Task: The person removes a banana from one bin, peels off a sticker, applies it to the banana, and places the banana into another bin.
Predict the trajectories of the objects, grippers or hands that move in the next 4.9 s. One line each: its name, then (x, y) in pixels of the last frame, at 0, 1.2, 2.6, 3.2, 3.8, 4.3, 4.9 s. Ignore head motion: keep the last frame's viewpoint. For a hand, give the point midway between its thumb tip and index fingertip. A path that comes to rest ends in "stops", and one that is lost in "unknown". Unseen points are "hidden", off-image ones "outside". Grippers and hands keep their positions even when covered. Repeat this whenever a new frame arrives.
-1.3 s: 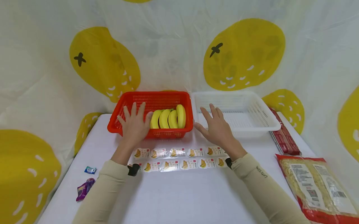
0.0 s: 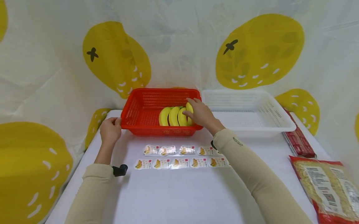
yellow banana: (190, 112) (189, 118) (182, 114) (183, 110) (184, 103) (189, 120) (196, 180)
right hand: (188, 105) (186, 109) (182, 111) (184, 106) (188, 96) (194, 115) (197, 173)

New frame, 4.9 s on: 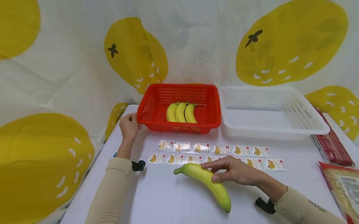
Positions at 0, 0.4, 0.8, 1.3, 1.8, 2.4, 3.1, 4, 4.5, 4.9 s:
yellow banana: (209, 180) (210, 191) stops
white banana label sticker: (165, 145) (165, 145) (165, 145) (165, 145) (165, 145) (165, 145) (167, 138) (168, 138) stops
shorter strip of banana stickers: (213, 149) (213, 149) (213, 149) (213, 149) (213, 149) (211, 148) (212, 144) (213, 144) (214, 144) (213, 141)
left hand: (140, 114) (139, 113) (139, 113) (156, 132) (167, 147) (168, 145) (169, 140) (168, 133) (167, 135) (167, 137)
right hand: (211, 174) (210, 185) (210, 186) (211, 185) (210, 185) (211, 183) (179, 139) stops

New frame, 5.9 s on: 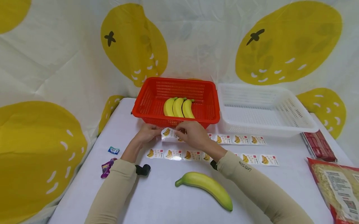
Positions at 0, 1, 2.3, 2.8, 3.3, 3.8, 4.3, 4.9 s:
white banana label sticker: (169, 133) (194, 134) (200, 140) (204, 163) (206, 178) stops
left hand: (166, 132) (195, 134) (200, 140) (201, 163) (204, 178) (205, 177) (208, 182) (208, 182)
right hand: (178, 134) (202, 142) (211, 148) (218, 171) (220, 187) (219, 187) (220, 186) (212, 184)

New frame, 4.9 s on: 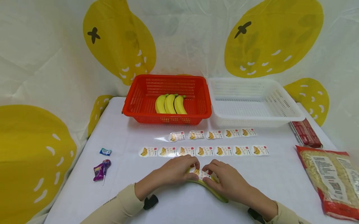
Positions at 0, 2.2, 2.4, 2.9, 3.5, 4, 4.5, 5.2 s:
yellow banana: (203, 181) (204, 179) (209, 173) (242, 106) (256, 108) (250, 115) (248, 116) (242, 116)
white banana label sticker: (201, 175) (201, 176) (205, 169) (235, 104) (252, 106) (247, 113) (245, 115) (243, 114)
left hand: (202, 176) (201, 177) (205, 169) (235, 106) (252, 106) (245, 113) (243, 115) unknown
right hand: (207, 178) (309, 117) (310, 117) (310, 118) (308, 118) stops

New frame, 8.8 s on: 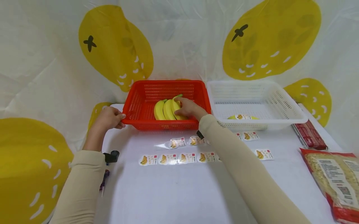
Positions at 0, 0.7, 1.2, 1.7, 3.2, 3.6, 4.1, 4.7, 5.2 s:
yellow banana: (176, 108) (175, 103) (179, 101) (180, 129) (196, 184) stops
left hand: (128, 118) (127, 118) (127, 118) (127, 118) (123, 123) (145, 137) (169, 143) (171, 144) (172, 141)
right hand: (177, 106) (177, 98) (180, 95) (185, 128) (200, 184) (199, 184) (199, 184) (200, 184) (197, 159)

